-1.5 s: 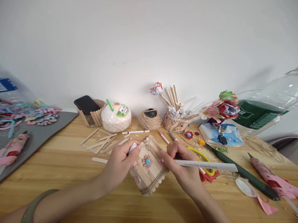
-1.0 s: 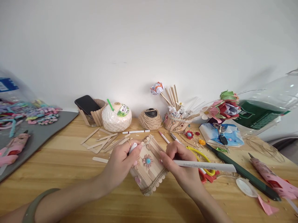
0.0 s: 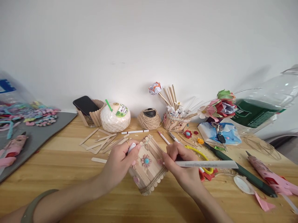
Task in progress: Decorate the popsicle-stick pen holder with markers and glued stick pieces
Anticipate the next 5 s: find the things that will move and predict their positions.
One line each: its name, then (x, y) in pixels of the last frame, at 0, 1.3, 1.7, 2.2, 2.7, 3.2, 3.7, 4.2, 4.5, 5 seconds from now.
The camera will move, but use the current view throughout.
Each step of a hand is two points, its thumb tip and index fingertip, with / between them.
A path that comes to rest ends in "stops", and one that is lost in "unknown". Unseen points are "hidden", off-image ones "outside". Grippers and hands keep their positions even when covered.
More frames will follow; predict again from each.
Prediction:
white marker with pink tip: (201, 164) (199, 162) (200, 162) (201, 162) (201, 161) (200, 161) (199, 164) (199, 161) (199, 164) (199, 150)
left hand: (140, 144)/(135, 158) (139, 144)/(140, 156) (139, 145)/(139, 157) (140, 144)/(141, 156) (139, 144)/(140, 157) (139, 145)/(139, 157) (139, 145)/(139, 156) (140, 145)/(139, 157) (139, 145)/(140, 156) (140, 145)/(141, 156)
right hand: (162, 152)/(177, 165) (162, 149)/(174, 162) (163, 149)/(174, 162) (164, 149)/(176, 162) (163, 150)/(176, 162) (163, 151)/(176, 163) (162, 152)/(175, 164) (162, 152)/(175, 164) (162, 153)/(175, 164) (170, 140)/(180, 153)

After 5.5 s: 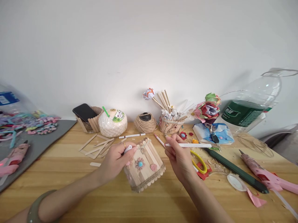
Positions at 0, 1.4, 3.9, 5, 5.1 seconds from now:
popsicle-stick pen holder with blue-centered flower: (144, 165) (145, 148) stops
white marker with pink tip: (188, 146) outside hidden (171, 106) (172, 104)
small white marker cap: (128, 149) outside hidden hidden hidden
left hand: (135, 147)/(137, 153) outside outside (167, 100)/(166, 97) (170, 98)/(170, 95)
right hand: (165, 136)/(175, 147) outside unknown

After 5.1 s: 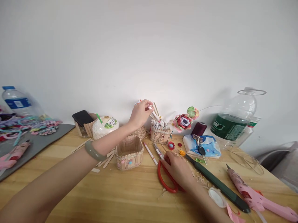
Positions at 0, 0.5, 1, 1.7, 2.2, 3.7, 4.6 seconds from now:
white marker with pink tip: (155, 113) (155, 107) (158, 111) (166, 113) hidden hidden hidden
left hand: (153, 109)/(153, 106) (154, 99)/(156, 99) (161, 104)/(163, 105) (166, 110)/(170, 109) (163, 115)/(168, 113) (167, 120)/(167, 122) (164, 124)/(165, 124)

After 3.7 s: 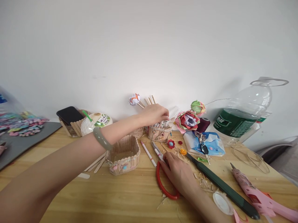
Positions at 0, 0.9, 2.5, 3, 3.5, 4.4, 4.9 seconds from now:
popsicle-stick pen holder with blue-centered flower: (123, 155) (123, 155) (123, 155) (123, 155) (123, 155) (122, 178) (120, 178)
white marker with green tip: hidden (165, 121) outside hidden hidden (182, 201) (156, 161)
left hand: (167, 117)/(166, 119) (163, 121)/(164, 121) outside unknown
right hand: (163, 160)/(164, 163) (162, 160)/(164, 162) outside unknown

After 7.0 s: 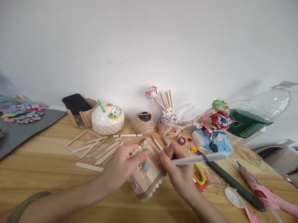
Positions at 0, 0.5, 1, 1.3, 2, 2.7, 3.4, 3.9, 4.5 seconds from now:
white marker with green tip: (195, 159) (196, 159) (197, 158) (197, 160) (198, 160) (198, 161) (201, 164) stops
right hand: (159, 152)/(170, 165) (161, 150)/(172, 164) (163, 149)/(174, 163) stops

